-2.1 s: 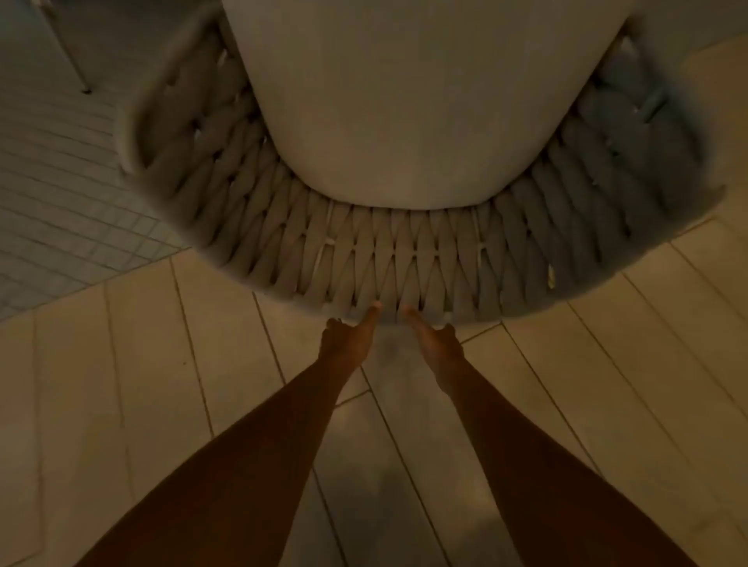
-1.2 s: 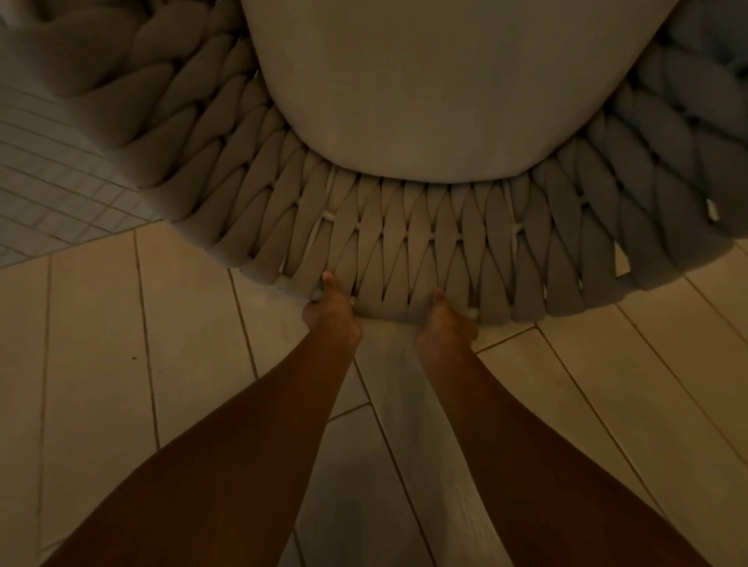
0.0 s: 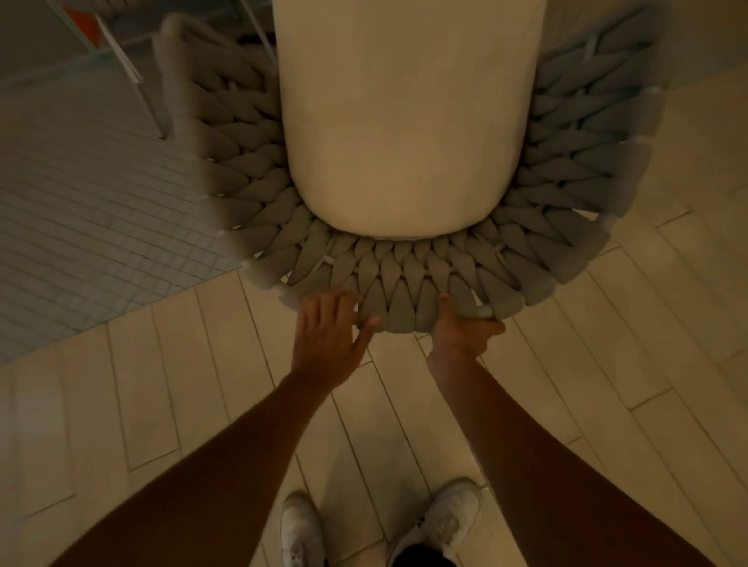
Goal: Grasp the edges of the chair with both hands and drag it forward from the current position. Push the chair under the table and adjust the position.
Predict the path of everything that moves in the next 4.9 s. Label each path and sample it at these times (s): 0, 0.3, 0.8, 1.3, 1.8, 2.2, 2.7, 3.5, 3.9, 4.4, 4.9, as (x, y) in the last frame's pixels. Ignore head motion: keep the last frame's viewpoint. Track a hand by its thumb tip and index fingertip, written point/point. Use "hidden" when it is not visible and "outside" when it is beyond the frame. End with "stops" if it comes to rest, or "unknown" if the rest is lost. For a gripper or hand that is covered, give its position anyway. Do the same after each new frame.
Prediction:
grey woven chair with beige cushion: (403, 164) (414, 114) (418, 62) (409, 6) outside outside outside outside outside outside outside
left hand: (378, 318)/(352, 298) (405, 300)/(373, 252) (409, 211)/(364, 185) (408, 115)/(363, 107) (414, 76)/(367, 80) (461, 69)/(408, 78) (463, 35)/(403, 71) outside/(351, 5) outside outside/(346, 10) (378, 30)/(371, 45)
right hand: (442, 294)/(478, 316) (472, 248)/(511, 265) (441, 231)/(448, 176) (451, 133)/(460, 112) (456, 103)/(460, 80) (487, 83)/(488, 65) (476, 10)/(500, 34) outside outside outside (453, 3)/(448, 10)

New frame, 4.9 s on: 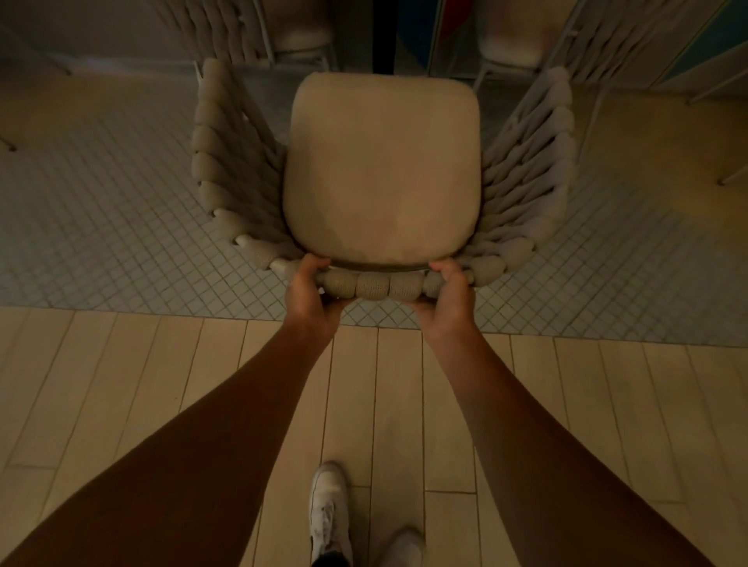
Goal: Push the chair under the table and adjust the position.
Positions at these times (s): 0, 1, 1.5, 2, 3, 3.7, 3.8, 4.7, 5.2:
grey woven chair with beige cushion: (382, 189) (365, 127) (362, 136) (369, 143) (378, 92) (382, 75) (383, 72) (392, 70) (394, 65)
left hand: (332, 262)/(330, 261) (332, 178)/(330, 177) (316, 196)/(320, 194) (315, 202)/(318, 201) (342, 125)/(341, 134) (361, 93)/(334, 132) (364, 87)/(338, 125) (381, 119)/(339, 134) (386, 129)/(344, 130)
right hand: (425, 264)/(431, 254) (416, 177)/(418, 174) (404, 199)/(412, 191) (405, 209)/(417, 200) (420, 129)/(422, 138) (428, 94)/(444, 131) (431, 92)/(447, 127) (423, 109)/(442, 137) (421, 97)/(443, 125)

